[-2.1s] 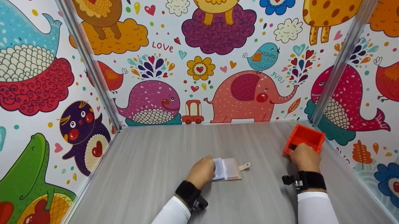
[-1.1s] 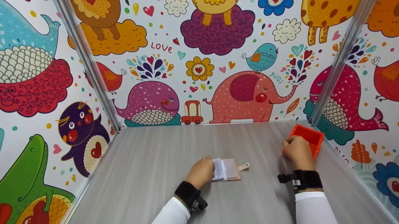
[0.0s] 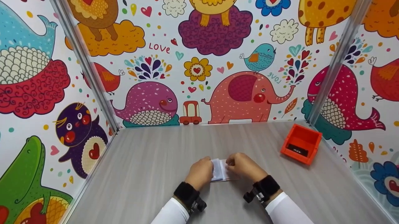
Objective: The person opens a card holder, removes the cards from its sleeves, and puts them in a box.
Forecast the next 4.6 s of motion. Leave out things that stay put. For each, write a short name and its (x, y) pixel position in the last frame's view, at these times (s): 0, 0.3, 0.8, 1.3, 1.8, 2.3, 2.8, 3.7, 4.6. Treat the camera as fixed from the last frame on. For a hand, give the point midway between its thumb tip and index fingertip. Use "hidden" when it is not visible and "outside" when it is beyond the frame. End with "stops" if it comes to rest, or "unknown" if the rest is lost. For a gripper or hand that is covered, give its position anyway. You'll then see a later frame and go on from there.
right hand: (227, 169) (228, 171) (229, 171) (228, 171) (229, 171) (220, 171) (219, 175) (229, 166) (229, 170)

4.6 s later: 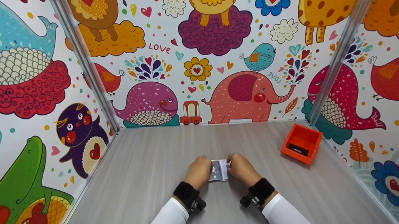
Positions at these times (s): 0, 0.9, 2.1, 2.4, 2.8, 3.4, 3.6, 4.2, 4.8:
black VIP card: (216, 170) (216, 170) (218, 169) (219, 169) (219, 168) (219, 169) (219, 169) (220, 169) (230, 163)

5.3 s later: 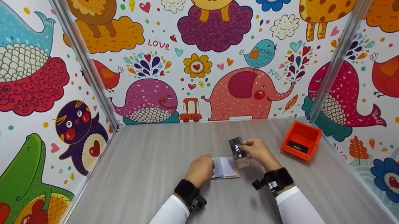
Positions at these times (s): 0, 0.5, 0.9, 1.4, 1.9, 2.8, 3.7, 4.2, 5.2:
black VIP card: (238, 148) (254, 138) (273, 134) (293, 136) (294, 142) (292, 143) (292, 143) (291, 143) (298, 147)
right hand: (240, 149) (256, 140) (275, 136) (296, 140) (301, 147) (299, 152) (295, 154) (293, 153) (248, 147)

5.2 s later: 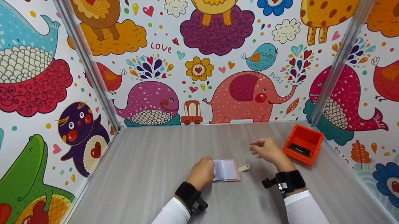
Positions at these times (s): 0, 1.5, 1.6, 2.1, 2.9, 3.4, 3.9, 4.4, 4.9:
right hand: (249, 150) (228, 169) (226, 171) (224, 177) (227, 171) (232, 164) (234, 168) (230, 171) (225, 172)

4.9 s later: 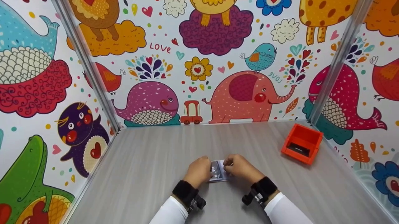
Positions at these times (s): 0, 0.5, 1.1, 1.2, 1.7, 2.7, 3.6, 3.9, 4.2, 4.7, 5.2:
black VIP card: (215, 170) (216, 170) (218, 169) (218, 169) (218, 168) (218, 167) (228, 162) (237, 155) (248, 149) (264, 143) (282, 139)
right hand: (225, 171) (224, 171) (224, 168) (224, 169) (222, 169) (220, 170) (230, 165) (239, 158) (250, 151) (268, 145) (285, 143)

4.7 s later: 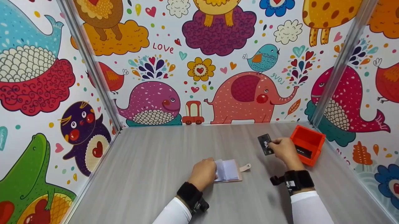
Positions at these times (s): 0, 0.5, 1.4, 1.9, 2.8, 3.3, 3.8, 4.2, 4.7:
black VIP card: (266, 144) (284, 141) (297, 147) (294, 148) (294, 148) (294, 148) (298, 150) (301, 151) (301, 151)
right hand: (269, 146) (287, 144) (304, 152) (302, 157) (299, 158) (297, 160) (287, 150) (264, 150) (241, 159)

